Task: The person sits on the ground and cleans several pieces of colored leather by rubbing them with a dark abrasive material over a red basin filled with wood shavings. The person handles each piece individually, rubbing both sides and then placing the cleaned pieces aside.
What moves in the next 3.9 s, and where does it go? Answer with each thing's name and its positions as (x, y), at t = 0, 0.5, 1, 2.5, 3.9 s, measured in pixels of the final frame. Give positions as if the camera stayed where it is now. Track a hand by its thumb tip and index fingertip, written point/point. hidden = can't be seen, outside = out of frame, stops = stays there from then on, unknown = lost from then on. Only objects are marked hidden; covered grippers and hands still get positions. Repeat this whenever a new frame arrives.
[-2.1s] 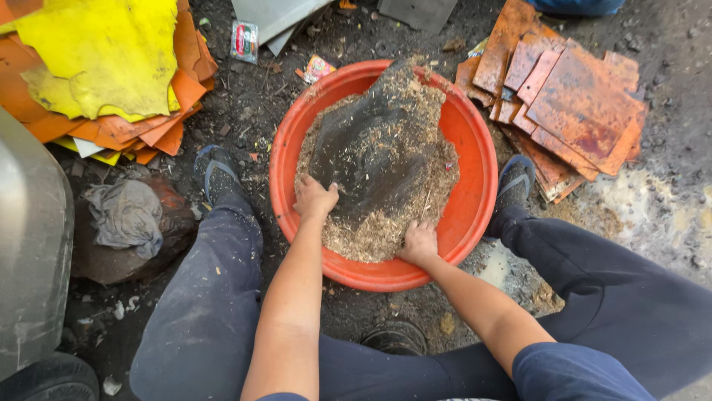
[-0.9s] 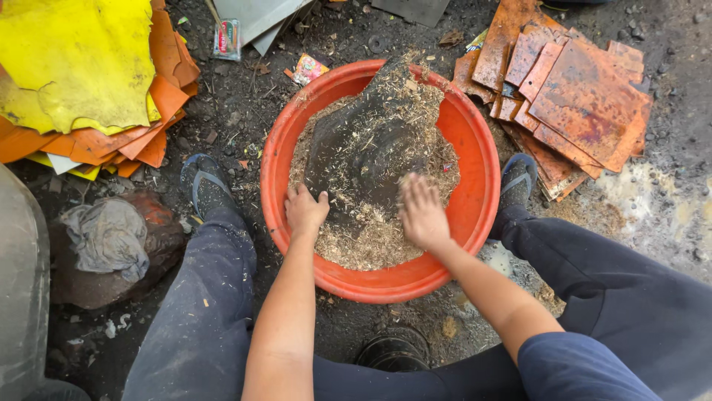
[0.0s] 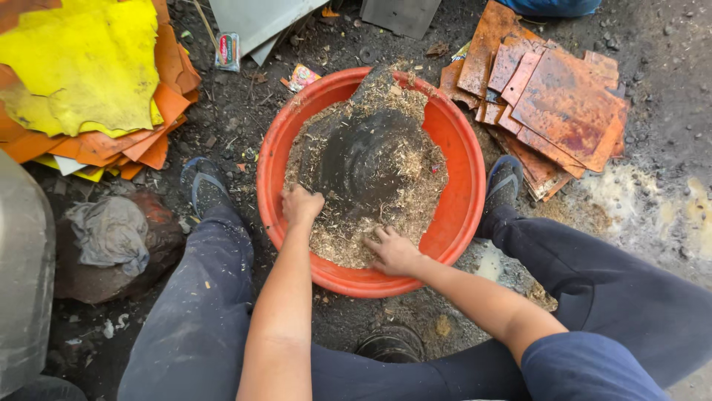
left hand: (316, 197)/(298, 190) (321, 200)/(301, 187) (318, 194)/(303, 181) (315, 186)/(299, 174) (300, 191)/(301, 196)
right hand: (373, 265)/(367, 239) (380, 258)/(371, 244) (344, 154)/(357, 116) (397, 115)/(415, 89) (390, 220)/(368, 206)

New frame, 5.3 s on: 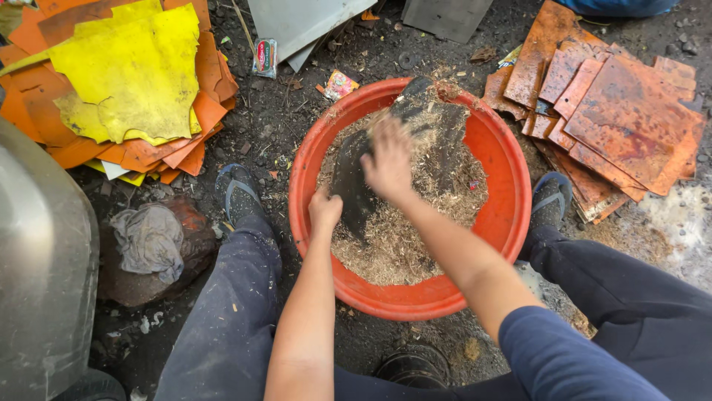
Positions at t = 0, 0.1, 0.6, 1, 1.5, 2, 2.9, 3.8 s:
irregular sheet, orange on one side and dark gray on the other: (395, 162) (392, 156) (393, 163) (394, 156) (394, 164) (398, 176) (456, 166) (431, 157)
left hand: (332, 191)/(327, 183) (325, 189)/(331, 192) (324, 179)/(333, 195) (324, 181)/(330, 190) (331, 185)/(331, 188) (343, 193)/(334, 194) (414, 194)/(407, 186) (387, 156)/(388, 153)
right hand: (365, 161)/(376, 127) (339, 213)/(334, 181) (403, 149)/(423, 118) (375, 267)/(363, 240) (390, 189)/(390, 160) (440, 273)/(434, 267) (390, 282)/(380, 265) (444, 200)/(438, 185)

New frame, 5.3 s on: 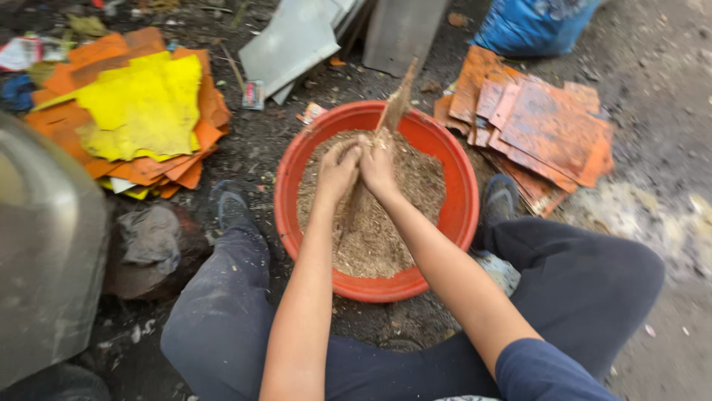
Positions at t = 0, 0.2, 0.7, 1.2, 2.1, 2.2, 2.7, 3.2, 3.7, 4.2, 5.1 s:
irregular sheet, orange on one side and dark gray on the other: (376, 150) (392, 152) (379, 175) (375, 183) (378, 183) (384, 178) (387, 172) (387, 173) (399, 195) (407, 195) (407, 187)
left hand: (362, 151)/(362, 144) (367, 202)/(353, 186) (352, 199)/(348, 203) (359, 205)/(347, 211) (355, 220)/(354, 215) (353, 220)/(352, 214) (350, 202)/(344, 201) (346, 198)/(336, 203) (396, 191)/(389, 164) (420, 177)/(408, 173) (408, 173)/(402, 164)
right hand: (370, 143)/(372, 138) (377, 145)/(382, 139) (407, 135)/(412, 126) (367, 140)/(371, 150) (377, 146)/(377, 150) (392, 125)/(393, 130) (416, 117)/(413, 124) (429, 117)/(423, 123) (434, 155)/(431, 167) (507, 138)/(491, 148) (434, 155)/(439, 154)

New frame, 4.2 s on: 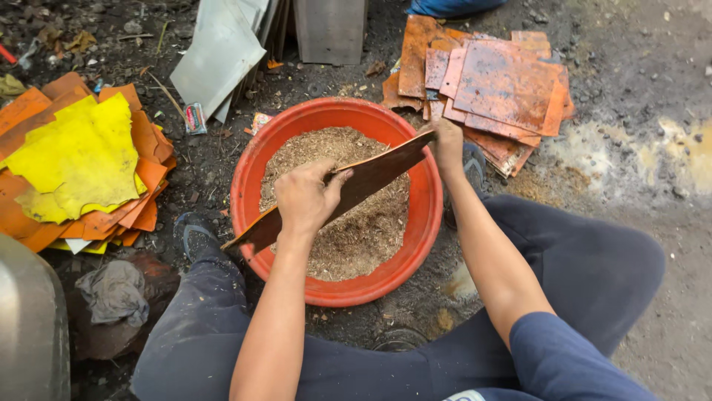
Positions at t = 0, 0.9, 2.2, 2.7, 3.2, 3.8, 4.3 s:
irregular sheet, orange on one side and dark gray on the other: (345, 189) (335, 183) (288, 189) stops
left hand: (348, 170)/(335, 168) (333, 168)/(323, 161) (249, 180)/(229, 172) (243, 152)/(226, 162) (264, 156)/(245, 160) (252, 152)/(235, 159) (232, 154)/(215, 163)
right hand: (435, 109)/(423, 122) (351, 145)/(360, 143) (357, 260)/(364, 234) (370, 159)/(357, 164) (338, 135)/(337, 156) (337, 145)/(327, 147) (366, 195)/(358, 173)

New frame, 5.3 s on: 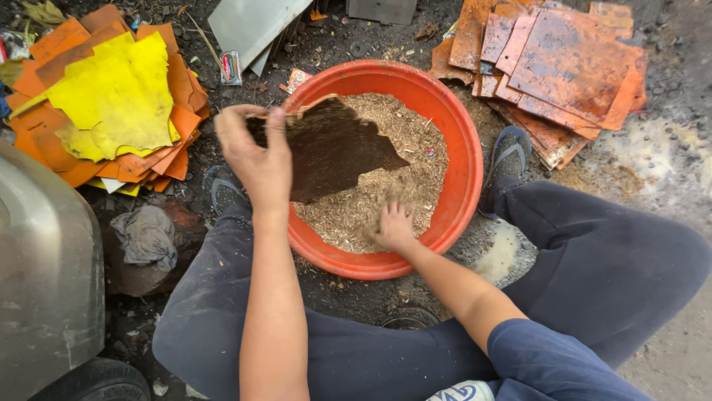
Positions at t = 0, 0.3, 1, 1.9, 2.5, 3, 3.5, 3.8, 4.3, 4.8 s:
irregular sheet, orange on one side and dark gray on the other: (328, 148) (346, 146) (332, 161) (346, 132) (374, 189) (356, 135) (362, 147) (353, 96) (350, 140) (356, 119)
left hand: (283, 110)/(260, 116) (323, 120)/(303, 100) (227, 179)/(224, 177) (332, 128)/(298, 139) (379, 270)/(384, 236) (278, 235)/(257, 211) (284, 226)/(269, 190) (285, 226)/(266, 193) (291, 217)/(275, 192) (297, 214)/(279, 179)
right hand: (374, 232)/(390, 205) (389, 203)/(392, 195) (454, 87)/(453, 82) (428, 114)/(373, 135) (421, 196)/(412, 187) (419, 159)/(411, 156) (422, 156)/(421, 167) (420, 135)/(415, 141) (394, 150)/(395, 140) (397, 148)/(394, 145)

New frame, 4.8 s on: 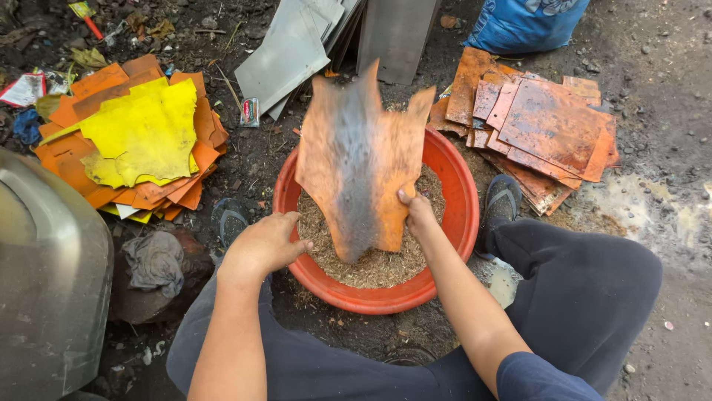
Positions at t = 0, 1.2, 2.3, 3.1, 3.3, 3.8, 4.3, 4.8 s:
irregular sheet, orange on one side and dark gray on the other: (362, 162) (361, 143) (358, 137) (360, 162) (358, 145) (363, 167) (365, 158) (407, 131)
left hand: (307, 245)/(292, 211) (390, 250)/(386, 240) (374, 247)/(347, 255) (358, 263)/(342, 252) (348, 264)/(339, 255) (342, 268)/(334, 257) (335, 254)/(318, 240) (301, 237)/(281, 217)
right hand: (399, 190)/(396, 187) (373, 200)/(376, 199) (396, 186)/(390, 178) (392, 206)/(390, 198) (395, 191)/(391, 181) (392, 221)/(389, 217) (413, 205)/(404, 212) (374, 188)/(361, 222)

